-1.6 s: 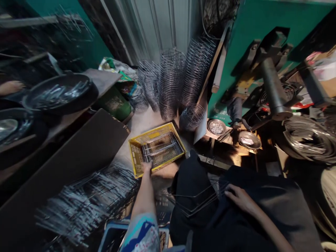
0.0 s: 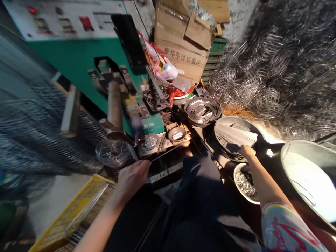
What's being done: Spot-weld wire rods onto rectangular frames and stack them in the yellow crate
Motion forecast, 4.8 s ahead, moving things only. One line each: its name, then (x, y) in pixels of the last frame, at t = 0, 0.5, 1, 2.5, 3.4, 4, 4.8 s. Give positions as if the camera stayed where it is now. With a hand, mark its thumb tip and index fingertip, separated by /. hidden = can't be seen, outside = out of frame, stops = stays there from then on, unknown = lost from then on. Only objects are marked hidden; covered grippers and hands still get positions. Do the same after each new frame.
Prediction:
rectangular wire frame: (165, 153) (168, 180) (170, 214) (155, 207) (161, 196) (159, 197) (157, 195)
straight wire rod: hidden hidden (230, 146) (182, 182) (160, 197) (159, 198) (156, 192)
right hand: (239, 150)/(242, 149) (242, 153)/(243, 152) (236, 162)/(234, 158) (194, 212)/(184, 192) (180, 237)/(164, 218) (183, 236)/(163, 220) (180, 230)/(161, 216)

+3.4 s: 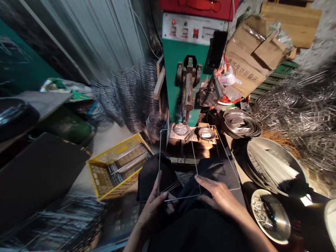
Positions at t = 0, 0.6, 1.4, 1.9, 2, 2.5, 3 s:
rectangular wire frame: (196, 163) (196, 162) (195, 159) (192, 150) (190, 136) (184, 109) (183, 107)
straight wire rod: (195, 163) (194, 163) (194, 158) (192, 151) (190, 138) (182, 108) (181, 107)
left hand: (168, 191)/(160, 174) (167, 192)/(158, 174) (167, 188)/(158, 172) (168, 179)/(159, 163) (168, 163)/(159, 148) (164, 126)/(159, 118) (163, 122)/(159, 115)
right hand: (202, 197)/(195, 177) (204, 198)/(194, 178) (203, 192)/(194, 174) (197, 181)/(193, 164) (193, 164)/(193, 149) (190, 124)/(192, 117) (189, 121)/(191, 115)

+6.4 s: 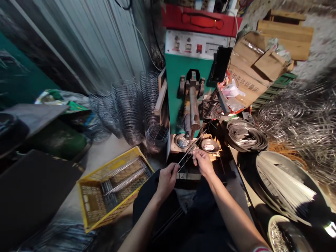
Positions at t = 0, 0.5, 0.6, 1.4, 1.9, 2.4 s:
rectangular wire frame: (190, 152) (190, 146) (189, 145) (188, 147) (191, 142) (191, 145)
straight wire rod: (190, 152) (189, 145) (188, 145) (187, 147) (190, 142) (191, 144)
short metal pin: (194, 150) (193, 144) (193, 143) (193, 143) hidden hidden
left hand: (178, 165)/(181, 168) (177, 162)/(180, 164) (177, 161)/(180, 163) (178, 157)/(180, 161) (181, 151)/(183, 155) (181, 148)/(182, 151)
right hand: (193, 151)/(194, 155) (192, 147)/(193, 153) (192, 146)/(193, 151) (192, 142)/(194, 148) (196, 140)/(198, 145) (198, 140)/(200, 146)

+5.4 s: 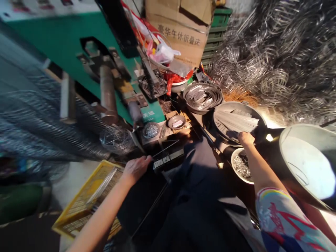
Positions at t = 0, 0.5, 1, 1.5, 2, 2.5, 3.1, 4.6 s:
rectangular wire frame: (164, 150) (167, 183) (169, 193) (163, 185) (162, 186) (166, 182) (161, 178) (135, 150)
straight wire rod: hidden hidden (224, 132) (192, 158) (183, 169) (161, 181) (159, 179) (139, 154)
left hand: (145, 162)/(148, 161) (115, 227)/(121, 213) (130, 249)/(134, 219) (136, 231)/(132, 210) (134, 235)/(130, 213) (137, 232)/(132, 210) (130, 237)/(124, 212) (116, 196)/(109, 179)

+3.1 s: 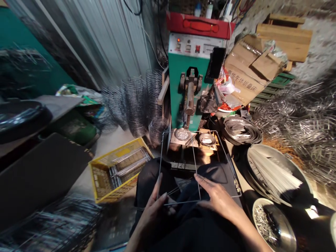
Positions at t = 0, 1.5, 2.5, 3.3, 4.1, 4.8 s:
rectangular wire frame: (198, 168) (190, 138) (186, 112) (184, 131) (183, 146) (189, 172)
straight wire rod: (196, 168) (190, 143) (183, 112) (185, 131) (186, 147) (194, 181)
left hand: (168, 193)/(160, 177) (168, 160)/(162, 148) (166, 125)/(165, 119) (162, 143)/(160, 135) (156, 148)/(157, 146) unknown
right hand: (202, 204)/(195, 175) (190, 163)/(191, 145) (189, 127)/(191, 122) (213, 140)/(210, 143) (206, 159)/(202, 160) (241, 191)/(232, 185)

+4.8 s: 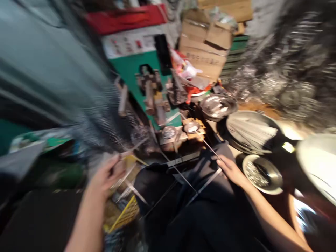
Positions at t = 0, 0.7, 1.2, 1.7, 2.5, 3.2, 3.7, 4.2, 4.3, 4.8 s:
rectangular wire frame: (171, 165) (176, 150) (179, 142) (164, 139) (155, 134) stops
straight wire rod: (177, 170) (179, 152) (180, 142) (164, 139) (155, 134) stops
short metal pin: hidden hidden (241, 146) (168, 137) (159, 128) (158, 127) (157, 126) (156, 127) (157, 126) hidden
right hand: (217, 160)/(213, 159) (256, 162)/(256, 164) (243, 143)/(244, 145) (167, 134)/(170, 137) (157, 129)/(160, 132) (157, 127)/(160, 130) stops

